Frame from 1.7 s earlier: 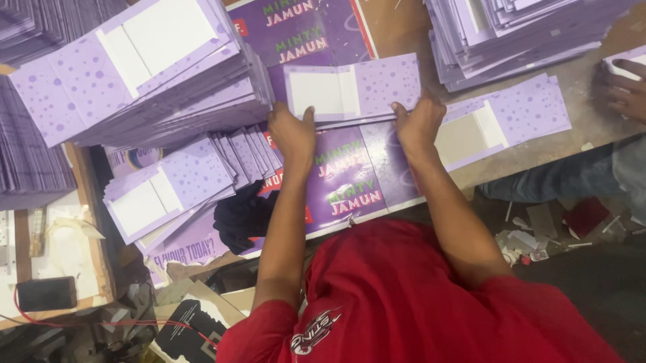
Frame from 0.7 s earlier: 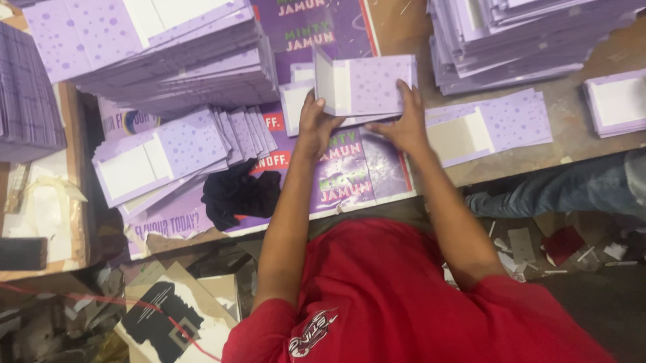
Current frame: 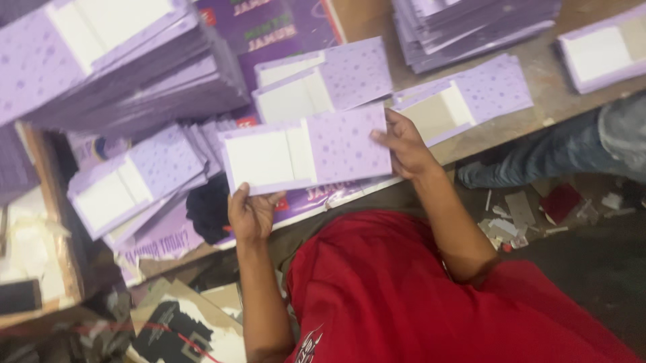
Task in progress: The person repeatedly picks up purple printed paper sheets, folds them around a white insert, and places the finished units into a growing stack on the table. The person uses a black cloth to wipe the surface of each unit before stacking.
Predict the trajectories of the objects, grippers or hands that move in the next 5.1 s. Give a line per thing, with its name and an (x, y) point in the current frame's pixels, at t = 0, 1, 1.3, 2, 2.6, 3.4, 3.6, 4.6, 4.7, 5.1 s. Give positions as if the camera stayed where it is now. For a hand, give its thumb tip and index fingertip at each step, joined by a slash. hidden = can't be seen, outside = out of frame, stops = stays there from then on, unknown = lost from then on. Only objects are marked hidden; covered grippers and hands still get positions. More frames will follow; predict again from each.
purple dotted card with white insert: (307, 149) (290, 161) (293, 162) (293, 163) (291, 162) (292, 161) (291, 157) (293, 168) stops
left hand: (243, 180)/(255, 158) (327, 167)/(314, 137) (327, 167)/(312, 138) (327, 168)/(313, 138) (318, 161)/(299, 136) (298, 150)/(286, 140) (295, 142)/(282, 137) (322, 186)/(303, 157) (317, 177)/(296, 153) (283, 155)/(273, 142)
right hand: (373, 135)/(370, 111) (337, 155)/(352, 132) (319, 124)/(335, 110) (319, 121)/(337, 112) (339, 166)/(355, 135) (328, 156)/(330, 147) (328, 159)/(329, 144) (337, 161)/(337, 150) stops

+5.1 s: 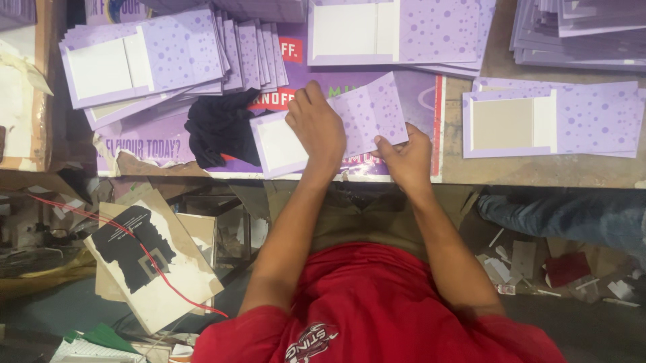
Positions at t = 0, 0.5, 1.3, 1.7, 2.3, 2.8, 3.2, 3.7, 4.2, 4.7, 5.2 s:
purple dotted card with white insert: (329, 125) (296, 127) (99, 55) (141, 48) stops
purple dotted card with white insert: (394, 30) (394, 30) (394, 30) (394, 30) (393, 49) (343, 113) (341, 119) (341, 122) (342, 121) (330, 122) (387, 127)
left hand: (321, 106)/(316, 88) (315, 100)/(308, 77) (159, 125)/(144, 20) (230, 65)/(226, 10) (322, 78)/(302, 51) (377, 142)/(376, 103) (377, 139)/(379, 109) (377, 141)/(378, 109) (375, 142)/(376, 111) (359, 128)/(350, 101) (384, 141)/(391, 112)
right hand: (379, 136)/(381, 126) (319, 162)/(318, 145) (407, 99)/(412, 75) (478, 48)/(508, 36) (451, 67)/(492, 39) (397, 124)/(422, 104) (389, 115)/(420, 90) (391, 106)/(422, 90) (385, 165)/(426, 129) (391, 139)/(399, 123) (435, 140)/(454, 122)

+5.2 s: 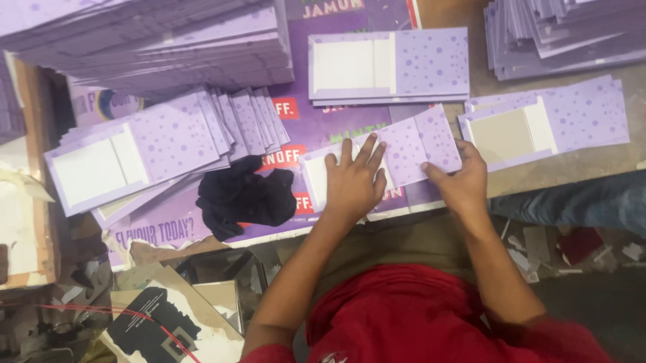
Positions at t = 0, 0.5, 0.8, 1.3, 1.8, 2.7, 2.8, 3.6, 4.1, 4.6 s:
purple dotted card with white insert: (382, 158) (387, 145) (386, 148) (383, 147) (376, 148) (371, 148) (371, 147) (362, 164) (363, 163) (360, 159)
left hand: (381, 172)/(382, 143) (392, 159)/(379, 123) (391, 158)/(376, 116) (397, 175)/(383, 114) (384, 138)/(358, 96) (396, 161)/(366, 102) (394, 157)/(362, 101) (376, 201)/(354, 136) (379, 185)/(340, 133) (360, 132)/(325, 98)
right hand: (430, 161)/(444, 142) (420, 166)/(434, 151) (424, 165)/(436, 158) (420, 162)/(435, 163) (416, 164)/(423, 159) (420, 155)/(427, 162) (420, 154)/(425, 160) (407, 179)/(417, 171) stops

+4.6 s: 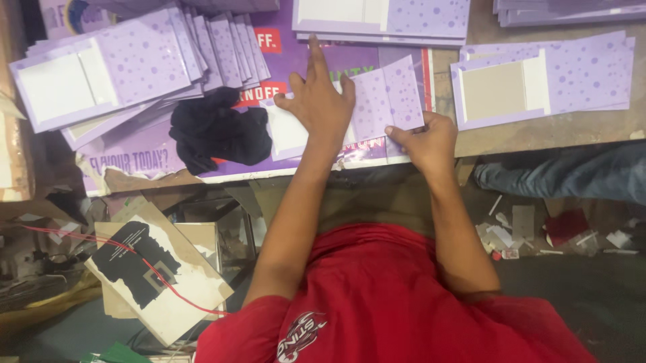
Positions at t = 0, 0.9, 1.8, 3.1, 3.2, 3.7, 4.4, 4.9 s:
purple dotted card with white insert: (343, 109) (329, 121) (308, 116) (332, 110) (330, 109) (328, 110) (86, 72) (64, 49)
purple dotted card with white insert: (382, 10) (382, 10) (382, 10) (382, 10) (382, 10) (382, 10) (382, 10) outside
left hand: (345, 79)/(308, 35) (327, 92)/(312, 74) (360, 97)/(335, 52) (305, 103)/(293, 74) (304, 101)/(291, 72) (305, 94)/(283, 66) (104, 83)/(91, 107) (313, 7)/(279, 9)
right hand: (390, 129)/(397, 125) (360, 138)/(350, 119) (360, 122)/(348, 108) (349, 112)/(357, 78) (388, 101)/(400, 66) (398, 104)/(446, 69) (397, 24)/outside (404, 30)/(450, 11)

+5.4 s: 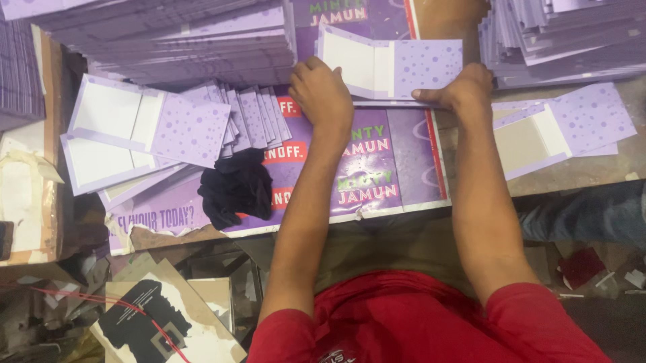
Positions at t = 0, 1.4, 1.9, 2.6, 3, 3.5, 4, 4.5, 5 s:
purple dotted card with white insert: (390, 68) (334, 173) (331, 178) (333, 177) (336, 174) (341, 168) (333, 174) (336, 165) (341, 168)
left hand: (337, 65)/(313, 62) (320, 211)/(314, 197) (290, 227)/(291, 218) (289, 214)/(292, 202) (280, 210)/(281, 209) (354, 185)/(344, 172) (353, 180)/(336, 166) (347, 159)/(331, 141) (369, 202)/(350, 154)
right hand: (418, 97)/(458, 83) (363, 125)/(337, 118) (328, 164)/(313, 148) (354, 136)/(328, 132) (344, 139)/(321, 135) (390, 164)/(411, 142) (372, 170)/(376, 166) (380, 162)/(387, 159) (396, 158)/(402, 146)

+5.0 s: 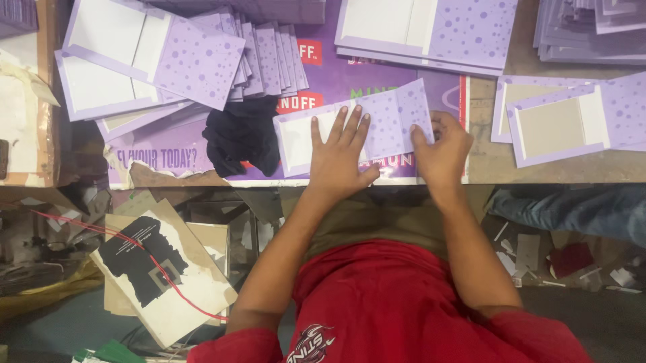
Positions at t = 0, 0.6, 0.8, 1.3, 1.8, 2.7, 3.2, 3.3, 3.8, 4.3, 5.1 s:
purple dotted card with white insert: (354, 128) (364, 128) (374, 121) (339, 125) (342, 147) (235, 111) (151, 57) (158, 54) stops
purple dotted card with white insert: (426, 25) (426, 25) (426, 25) (426, 25) (426, 25) (426, 25) (426, 25) (426, 25) (433, 19) (431, 23) (399, 77)
left hand: (378, 169)/(366, 114) (386, 143)/(378, 109) (436, 115)/(427, 81) (344, 154)/(348, 142) (357, 185)/(346, 149) (132, 171)/(109, 151) outside outside (370, 28)/(345, 17) (375, 9)/outside (324, 118)/(338, 91)
right hand: (415, 125)/(424, 112) (416, 131)/(421, 116) (430, 119)/(419, 114) (526, 91)/(523, 79) (366, 138)/(362, 102) (377, 95)/(387, 86) (218, 86)/(215, 42) (257, 84)/(264, 44) (464, 70)/(494, 48) (465, 62)/(499, 60) (484, 77)/(503, 53)

